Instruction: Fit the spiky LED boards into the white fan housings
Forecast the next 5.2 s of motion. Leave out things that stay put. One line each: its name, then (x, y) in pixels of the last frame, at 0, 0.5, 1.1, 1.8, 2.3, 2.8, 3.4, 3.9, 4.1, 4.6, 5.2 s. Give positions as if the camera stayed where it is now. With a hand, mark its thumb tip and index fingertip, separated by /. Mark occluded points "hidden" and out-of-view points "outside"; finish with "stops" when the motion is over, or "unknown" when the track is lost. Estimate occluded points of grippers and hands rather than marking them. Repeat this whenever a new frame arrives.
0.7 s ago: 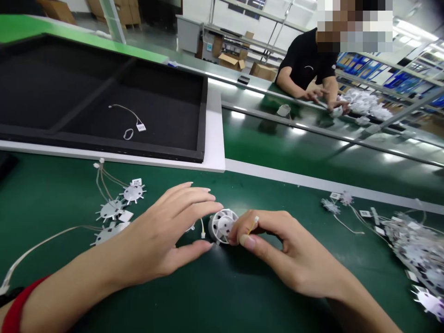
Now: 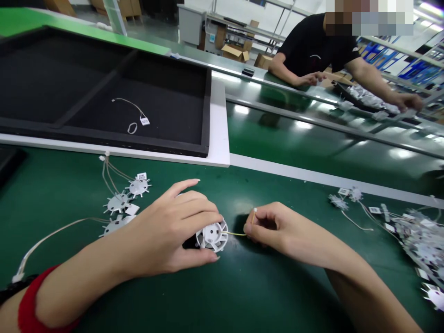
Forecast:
white round fan housing: (214, 235) (213, 232) (214, 229) (227, 251) stops
white round fan housing: hidden hidden hidden (203, 196) (212, 203) (215, 203) (218, 213) stops
left hand: (218, 245)/(221, 227) (220, 245)/(221, 223) (215, 249)/(224, 208) (210, 211)/(210, 173) (215, 213)/(221, 184) (212, 213)/(222, 191) (212, 222)/(230, 204) (212, 220)/(227, 206) (210, 222)/(226, 208) (214, 219)/(229, 207) (213, 219)/(227, 208)
right hand: (240, 228)/(257, 243) (239, 224)/(231, 233) (232, 220)/(239, 242) (224, 208)/(219, 192) (224, 202)/(217, 203) (234, 190)/(231, 201) (230, 208)/(227, 215) (230, 198)/(242, 214) (231, 201)/(240, 215) (246, 194)/(241, 187) (242, 201)/(231, 211)

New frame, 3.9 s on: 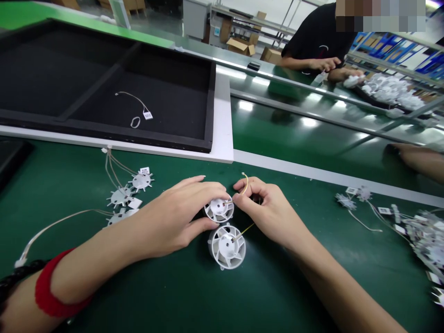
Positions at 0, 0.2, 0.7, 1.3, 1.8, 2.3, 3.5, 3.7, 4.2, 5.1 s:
white round fan housing: (219, 207) (220, 207) (220, 207) (218, 206) (219, 206) (222, 206) (235, 202) stops
spiky white LED board: (121, 196) (121, 196) (121, 196) (121, 196) (121, 196) (121, 196) (228, 216) (230, 221) (229, 223) (222, 217)
left hand: (214, 216)/(230, 203) (212, 218)/(229, 204) (216, 214)/(232, 203) (215, 215)/(229, 204) (214, 214)/(230, 205) (199, 192)/(207, 182) (212, 214)/(224, 225) (212, 215)/(227, 227) (220, 226)/(233, 218) (219, 211)/(229, 222)
right hand: (233, 195)/(244, 210) (234, 197)/(243, 211) (250, 190)/(244, 184) (245, 197)/(234, 208) (239, 199)/(240, 212) (241, 195)/(238, 208) (225, 260)/(234, 200) (231, 240)/(234, 210) (242, 221)/(229, 207) (240, 232)/(235, 214)

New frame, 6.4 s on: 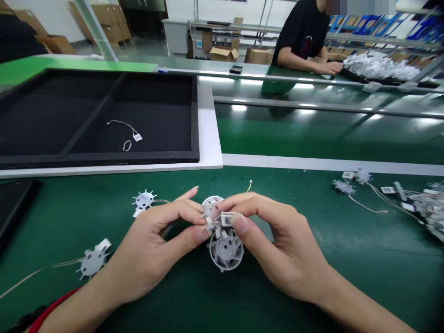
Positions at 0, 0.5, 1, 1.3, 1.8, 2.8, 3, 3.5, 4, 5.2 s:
spiky white LED board: (212, 220) (219, 228) (220, 226) (215, 229) (217, 225) (205, 226) (207, 229) (204, 239) (209, 235) (229, 198)
left hand: (209, 224)/(211, 235) (214, 234)/(214, 251) (213, 231)/(230, 232) (210, 231)/(217, 246) (210, 228)/(213, 243) (216, 243)/(203, 238) (218, 244)/(209, 244) (213, 232)/(218, 226) (218, 242)/(218, 227) (218, 222)/(214, 191)
right hand: (229, 219)/(222, 232) (217, 223)/(216, 209) (224, 216)/(223, 219) (220, 228)/(218, 230) (219, 227)/(218, 223) (201, 257)/(209, 241) (215, 240)/(218, 248) (218, 239)/(210, 259) (220, 224)/(229, 251) (233, 199)/(243, 213)

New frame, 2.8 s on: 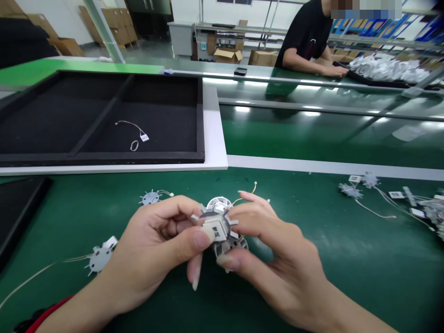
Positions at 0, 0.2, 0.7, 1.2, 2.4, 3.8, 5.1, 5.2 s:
spiky white LED board: (215, 226) (217, 229) (214, 239) (217, 235) (235, 199) (223, 212) (219, 214) (219, 214)
left hand: (228, 242)/(213, 237) (229, 243)/(219, 243) (223, 231)/(227, 226) (227, 242)/(226, 227) (224, 222)/(220, 192) (229, 225)/(224, 202) (225, 221)/(228, 206) (227, 221)/(228, 207)
right hand: (211, 256)/(218, 240) (224, 240)/(228, 248) (226, 239)/(219, 259) (228, 224)/(237, 251) (240, 200)/(249, 214) (229, 205)/(245, 225) (237, 209)/(241, 224) (237, 209)/(241, 224)

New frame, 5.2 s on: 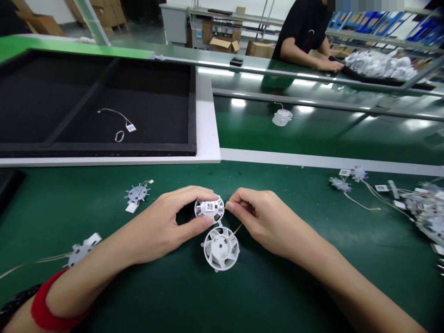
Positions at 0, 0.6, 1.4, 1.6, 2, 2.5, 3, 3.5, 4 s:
white round fan housing: (221, 248) (221, 248) (221, 248) (221, 248) (223, 248) (209, 246) (213, 246) stops
white round fan housing: (210, 210) (209, 209) (209, 209) (209, 209) (239, 180) stops
spiky white LED board: (210, 208) (209, 208) (210, 208) (210, 208) (241, 177) stops
spiky white LED board: (137, 193) (137, 193) (137, 193) (137, 193) (137, 193) (137, 193) (132, 194) (209, 219) (218, 211)
left hand: (216, 215)/(219, 201) (215, 217)/(218, 199) (196, 193)/(207, 188) (196, 191)/(205, 187) (214, 233)/(223, 216) (199, 245)/(217, 231) (152, 189)/(154, 191) (191, 217)/(205, 210) (190, 186)/(188, 155)
right hand: (228, 203)/(232, 218) (230, 203)/(232, 216) (209, 225)/(205, 205) (205, 220)/(204, 209) (241, 181)/(240, 178) (228, 209)/(227, 211) (230, 205)/(231, 214) (196, 266)/(198, 199) (215, 218)/(217, 219)

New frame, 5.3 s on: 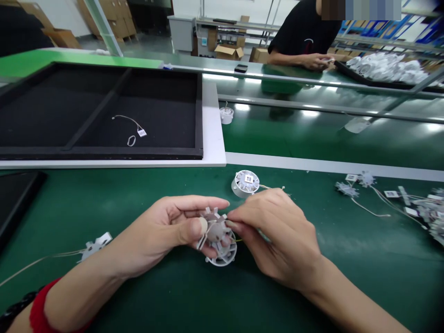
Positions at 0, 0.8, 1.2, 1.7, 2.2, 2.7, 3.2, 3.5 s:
spiky white LED board: (215, 227) (209, 225) (210, 224) (211, 223) (215, 225) (215, 226) (214, 231) (211, 236)
left hand: (216, 221)/(232, 204) (221, 243)/(230, 206) (222, 242)/(229, 208) (226, 241)/(229, 208) (220, 225)/(231, 201) (220, 248)/(229, 200) (218, 248)/(230, 212) (216, 257)/(225, 224)
right hand: (236, 216)/(230, 227) (228, 219)/(223, 228) (237, 212)/(233, 227) (229, 221)/(216, 223) (227, 217)/(229, 236) (222, 218)/(228, 238) (216, 230)/(230, 244) (210, 238)/(223, 249)

